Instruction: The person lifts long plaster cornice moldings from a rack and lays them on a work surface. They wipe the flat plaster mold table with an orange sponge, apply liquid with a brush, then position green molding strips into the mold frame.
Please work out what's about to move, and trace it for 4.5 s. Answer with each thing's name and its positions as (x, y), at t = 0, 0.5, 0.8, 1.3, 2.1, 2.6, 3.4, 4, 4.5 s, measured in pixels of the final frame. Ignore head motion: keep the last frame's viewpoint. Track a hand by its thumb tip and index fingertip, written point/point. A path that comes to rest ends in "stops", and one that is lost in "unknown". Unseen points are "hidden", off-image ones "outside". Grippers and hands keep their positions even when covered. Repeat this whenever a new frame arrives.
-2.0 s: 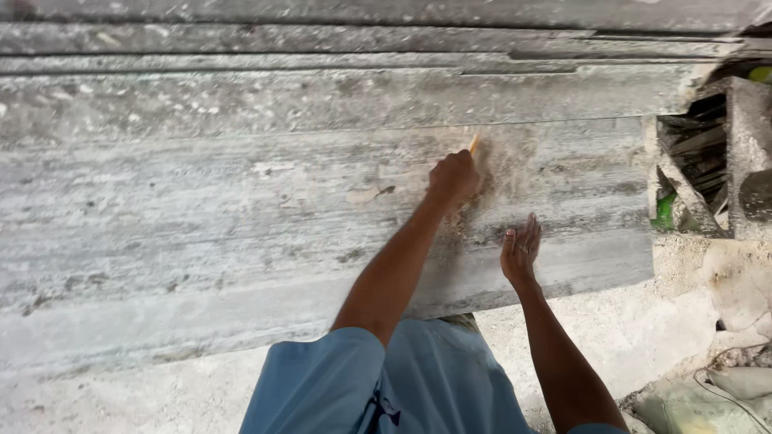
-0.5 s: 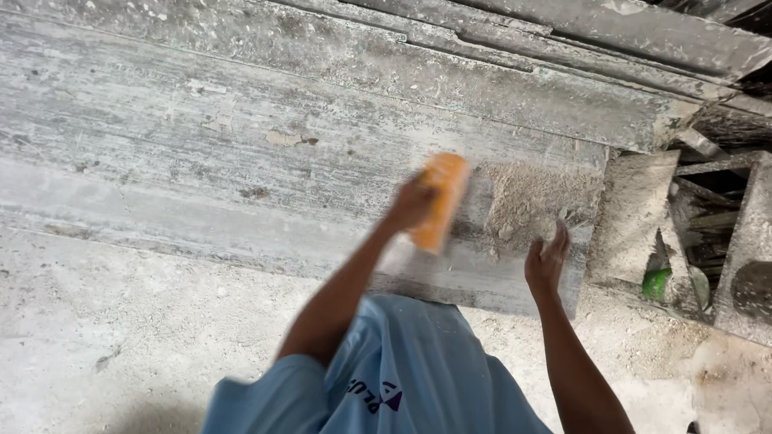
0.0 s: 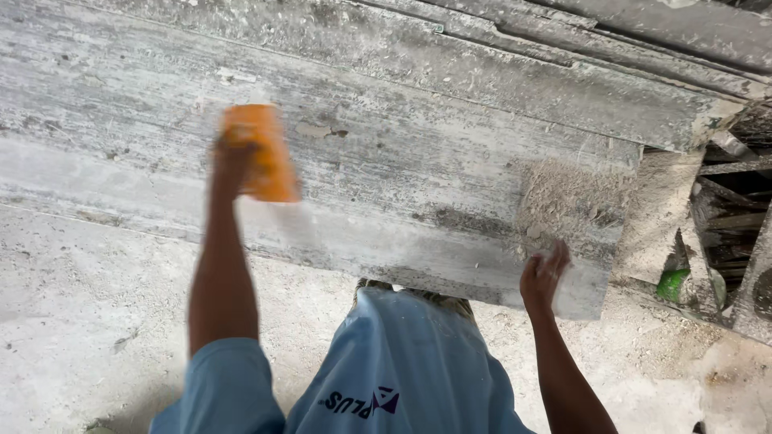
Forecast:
orange plastic scraper: (262, 153) (288, 140) (211, 125) (231, 118) (262, 121) (202, 97) (393, 155) (396, 196) (606, 235)
left hand: (261, 134)/(252, 120) (280, 122)/(272, 104) (222, 106)/(214, 91) (239, 102)/(225, 82) (271, 103)/(259, 81) (209, 85)/(201, 70) (398, 137)/(392, 109) (398, 186)/(396, 168) (609, 218)/(598, 199)
right hand: (536, 247)/(557, 229) (510, 213)/(528, 192) (495, 210)/(506, 189) (431, 205)/(439, 176) (378, 186)/(407, 136) (379, 188)/(409, 141) (423, 176)/(430, 147) (611, 277)/(622, 269) (627, 275)/(634, 257)

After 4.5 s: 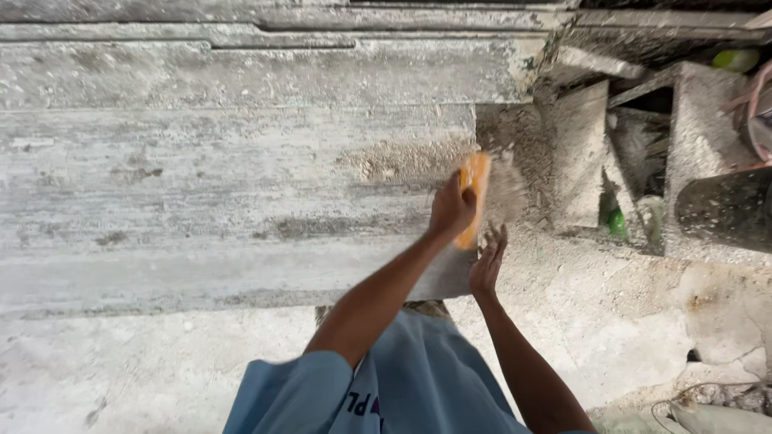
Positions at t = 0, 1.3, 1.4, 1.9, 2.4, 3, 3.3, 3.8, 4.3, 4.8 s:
orange plastic scraper: (472, 200) (214, 143) (215, 136) (331, 115) (467, 140) (415, 173) (389, 150) (320, 171) (349, 167) (366, 149)
left hand: (467, 183)/(456, 166) (230, 151)/(222, 140) (241, 140)/(235, 141) (367, 131)/(344, 118) (473, 130)/(467, 109) (409, 147)/(401, 137) (392, 134)/(388, 115) (334, 150)/(327, 125) (348, 150)/(338, 129) (368, 134)/(362, 110)
right hand: (495, 236)/(508, 214) (461, 205)/(475, 188) (462, 205)/(474, 188) (465, 204)/(482, 185) (467, 204)/(479, 190) (463, 205)/(474, 194) (462, 208)/(475, 199) (466, 215)/(472, 210) (471, 217)/(478, 212) (474, 212)/(479, 208)

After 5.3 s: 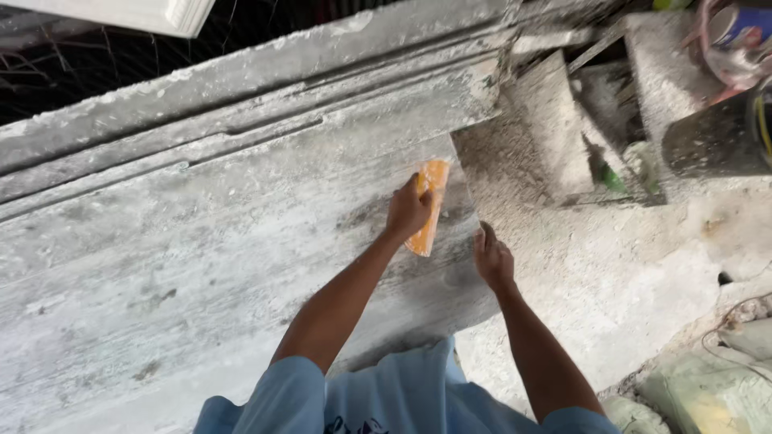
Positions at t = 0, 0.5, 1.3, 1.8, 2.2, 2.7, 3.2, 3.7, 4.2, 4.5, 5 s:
orange plastic scraper: (428, 206) (456, 190) (262, 302) (518, 259) (343, 363) outside outside outside outside outside outside
left hand: (424, 187)/(409, 169) (449, 172)/(437, 153) (297, 297)/(267, 280) (516, 242)/(506, 224) (332, 339)/(335, 326) outside outside outside outside outside outside
right hand: (477, 227)/(482, 218) (475, 230)/(478, 217) (491, 237)/(469, 238) (531, 221)/(522, 213) (358, 256)/(349, 253) outside outside outside outside outside outside

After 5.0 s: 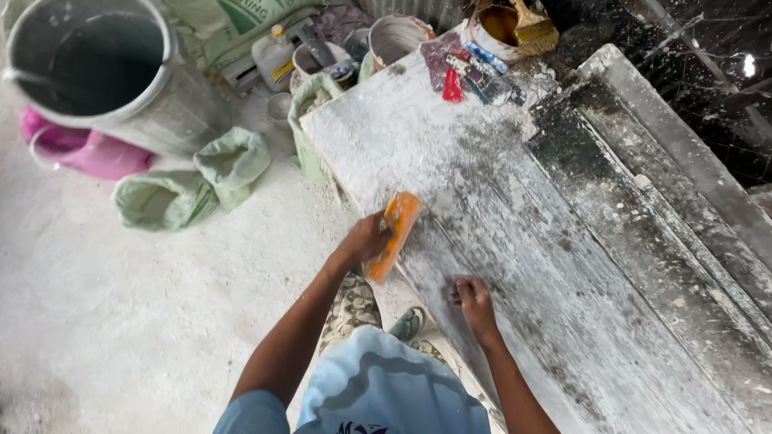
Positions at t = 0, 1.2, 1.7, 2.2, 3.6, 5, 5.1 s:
orange plastic scraper: (392, 236) (440, 82) (449, 69) (445, 74) stops
long dark green molding strip: (657, 253) (657, 253) (657, 253) (673, 362) (682, 386) (606, 376) (583, 392)
left hand: (390, 231)/(390, 217) (434, 79)/(431, 74) (445, 89)/(434, 85) (559, 192)/(586, 169) (537, 194)/(547, 185) (484, 241)/(488, 246) (461, 263)/(461, 270)
right hand: (459, 277)/(452, 279) (449, 252)/(451, 250) (466, 288)/(475, 290) (503, 290)/(523, 286) (632, 329)/(617, 330) outside outside

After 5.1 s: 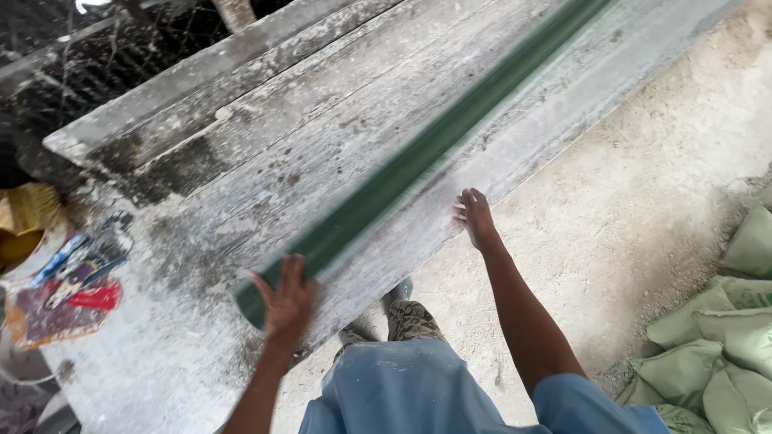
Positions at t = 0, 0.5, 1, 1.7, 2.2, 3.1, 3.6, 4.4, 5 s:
long dark green molding strip: (422, 154) (438, 202) (420, 234) (448, 219) (461, 208) (467, 193) (462, 193) (472, 192) (472, 192)
long olive green molding strip: (296, 94) (296, 94) (296, 94) (296, 94) (296, 94) (296, 94) (296, 94) (296, 94) (317, 57)
left hand: (296, 287)/(304, 286) (315, 339)/(318, 342) (260, 380)/(258, 389) (343, 331)/(340, 313) (294, 329)/(269, 328) (273, 328)/(275, 359) (279, 321)/(286, 348) (242, 303)/(249, 314) (226, 152)/(195, 127)
right hand: (465, 185)/(460, 190) (450, 196)/(433, 202) (406, 256)/(405, 261) (465, 224)/(484, 224) (458, 223)/(485, 212) (449, 222)/(477, 210) (454, 217)/(482, 206) (447, 192)/(457, 179) (340, 157)/(340, 143)

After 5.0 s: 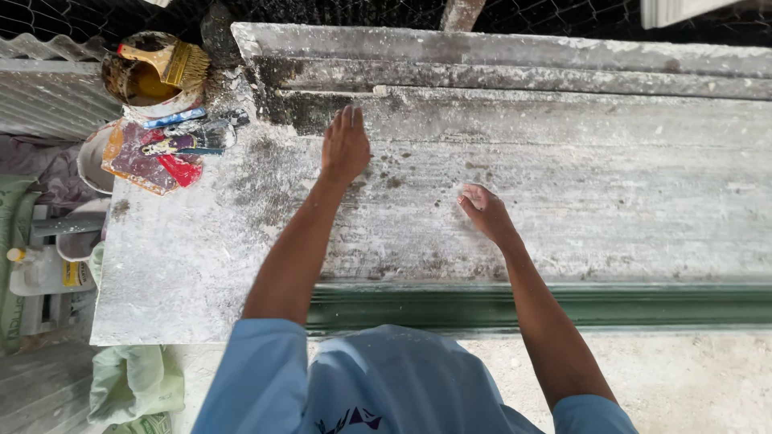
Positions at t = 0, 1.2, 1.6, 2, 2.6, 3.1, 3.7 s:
long olive green molding strip: (519, 121) (527, 129) (580, 185) (508, 233) (544, 240) (556, 235) (519, 230)
left hand: (366, 128)/(358, 91) (390, 149)/(376, 135) (382, 210)/(382, 201) (326, 256)/(325, 247) (382, 265)/(383, 258) (344, 232)/(344, 214) (319, 226)/(292, 206)
right hand: (455, 195)/(463, 181) (576, 136)/(594, 152) (590, 181)/(603, 188) (525, 240)/(531, 244) (577, 246)/(581, 260) (552, 247)/(586, 242) (491, 235)/(515, 217)

